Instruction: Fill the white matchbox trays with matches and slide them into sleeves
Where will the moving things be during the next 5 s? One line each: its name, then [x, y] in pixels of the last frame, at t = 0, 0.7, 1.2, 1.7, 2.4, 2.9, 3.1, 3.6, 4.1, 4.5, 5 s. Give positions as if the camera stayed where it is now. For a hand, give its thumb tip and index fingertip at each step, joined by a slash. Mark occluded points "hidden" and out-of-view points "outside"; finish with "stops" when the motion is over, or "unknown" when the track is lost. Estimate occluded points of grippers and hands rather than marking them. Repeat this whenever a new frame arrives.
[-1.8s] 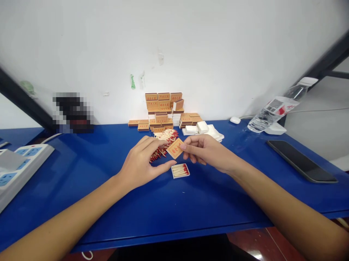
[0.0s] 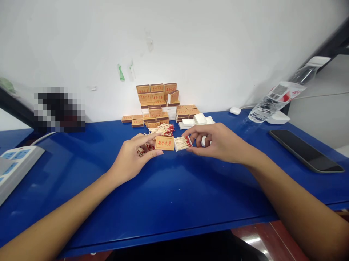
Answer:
orange matchbox sleeve: [165, 144] [162, 141] [160, 136] [160, 136] [122, 120] [126, 121] stops
white matchbox tray: [183, 143] [180, 139] [174, 135] [174, 133] hidden hidden hidden hidden hidden hidden hidden
white matchbox tray: [188, 122] [188, 122] [188, 122] [188, 122] [188, 122] [188, 122] [188, 122] [188, 123] [171, 163] [171, 167] [177, 175]
left hand: [162, 152]/[162, 133] [161, 149]/[159, 132] [158, 141]/[155, 128] [161, 141]/[157, 130] [128, 126]/[125, 116] [128, 126]/[121, 118] [126, 126]/[120, 118] [161, 160]/[165, 158] [167, 173]/[161, 157] [167, 176]/[163, 167] [170, 185]/[166, 174]
right hand: [189, 150]/[184, 140] [183, 146]/[180, 134] [176, 144]/[176, 131] [174, 148]/[178, 120] [176, 155]/[171, 124] [177, 153]/[170, 154] [184, 142]/[179, 142] [192, 124]/[191, 124] [177, 167]/[177, 172] [181, 155]/[179, 157] [166, 132]/[166, 133]

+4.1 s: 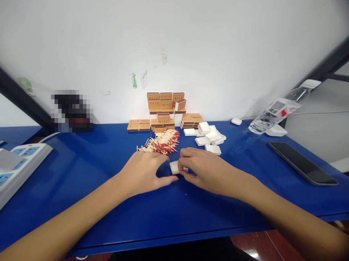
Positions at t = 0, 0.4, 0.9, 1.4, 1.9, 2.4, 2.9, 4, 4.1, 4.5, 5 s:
white matchbox tray: [178, 167] [177, 172] [183, 179] [181, 180] [182, 180] [178, 170] [179, 170] [179, 172] stops
small bunch of red-tipped matches: hidden hidden hidden [167, 139] [174, 139] [179, 168] [179, 169] [179, 173] stops
left hand: [175, 177]/[168, 161] [175, 180]/[170, 170] [178, 189]/[172, 177] [177, 187]/[170, 178] [177, 186]/[176, 174] [177, 178]/[168, 171] [175, 178]/[167, 172] [177, 180]/[170, 172] stops
right hand: [185, 171]/[185, 176] [189, 160]/[187, 162] [173, 137]/[173, 138] [170, 142]/[171, 141] [176, 143]/[180, 145] [181, 171]/[184, 171] [180, 174]/[180, 175] [184, 172]/[187, 173] [184, 173]/[188, 173] [181, 174]/[186, 175] [179, 170]/[184, 174]

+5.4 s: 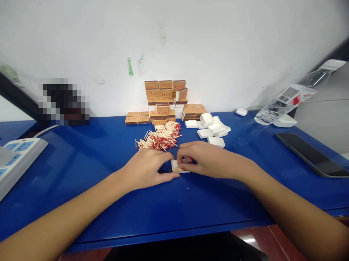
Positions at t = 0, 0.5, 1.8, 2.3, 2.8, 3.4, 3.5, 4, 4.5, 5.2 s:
white matchbox tray: [180, 166] [179, 167] [183, 173] [179, 165] stops
small bunch of red-tipped matches: [179, 167] [179, 168] [183, 175] hidden hidden hidden hidden hidden hidden hidden
small bunch of red-tipped matches: hidden hidden [166, 131] [178, 157] [177, 163] stops
left hand: [178, 175]/[168, 167] [178, 174]/[167, 167] [182, 184]/[172, 172] [178, 173]/[169, 163] stops
right hand: [184, 165]/[186, 168] [182, 166]/[185, 168] [170, 134]/[171, 133] [180, 159]/[187, 160] [179, 168]/[181, 168] [181, 169]/[181, 171] [182, 169]/[184, 171] [180, 166]/[180, 166] [181, 167]/[183, 168] [185, 162]/[186, 165]

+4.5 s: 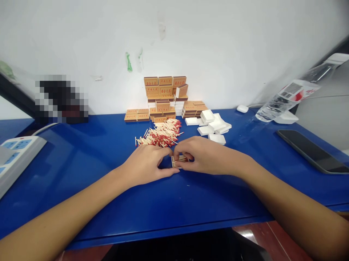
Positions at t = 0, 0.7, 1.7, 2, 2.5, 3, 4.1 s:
white matchbox tray: [181, 162] [181, 162] [180, 162] [181, 162] [183, 166] [179, 160] [183, 170]
single red-tipped match: hidden hidden hidden hidden [179, 133] [181, 147] hidden
left hand: [177, 170]/[169, 161] [177, 170]/[170, 160] [177, 169]/[170, 161] [178, 170]/[169, 162] [179, 174]/[173, 163] [177, 168]/[170, 159] [180, 178]/[172, 168]
right hand: [181, 164]/[183, 165] [185, 159]/[186, 163] [188, 157]/[187, 160] [188, 160]/[190, 165] [185, 134]/[183, 134] [188, 147]/[189, 148] [172, 134]/[177, 136]

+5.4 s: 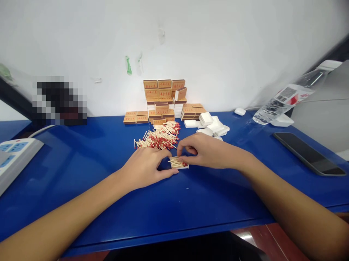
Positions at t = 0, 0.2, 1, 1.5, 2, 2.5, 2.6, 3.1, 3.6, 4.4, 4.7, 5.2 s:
right hand: [181, 159]/[182, 159] [181, 161]/[180, 161] [181, 163]/[187, 163] [181, 163]/[186, 163] [185, 160]/[186, 161] [180, 161]/[185, 163] [180, 161]/[185, 162] [184, 163]/[189, 164] [185, 161]/[187, 165] [179, 168]/[182, 170] [180, 168]/[184, 170] [181, 169]/[182, 173]

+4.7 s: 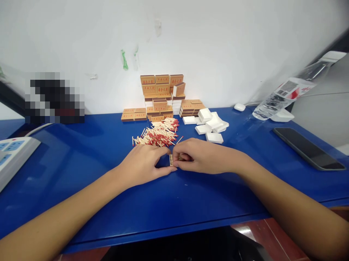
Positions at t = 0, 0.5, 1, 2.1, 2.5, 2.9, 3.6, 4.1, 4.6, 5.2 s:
small bunch of red-tipped matches: hidden hidden hidden hidden hidden hidden [171, 131] [181, 161] stops
left hand: [174, 167]/[164, 162] [174, 168]/[166, 161] [175, 169]/[170, 160] [175, 172]/[172, 161] [175, 169]/[172, 159] [175, 168]/[171, 159] [174, 173]/[172, 162] stops
right hand: [179, 165]/[182, 167] [179, 166]/[180, 170] [179, 149]/[181, 151] [176, 142]/[178, 143] [183, 145]/[185, 146] [184, 143]/[186, 146] [174, 135]/[179, 137] [183, 159]/[189, 161] [184, 161]/[188, 162] [186, 161]/[193, 163]

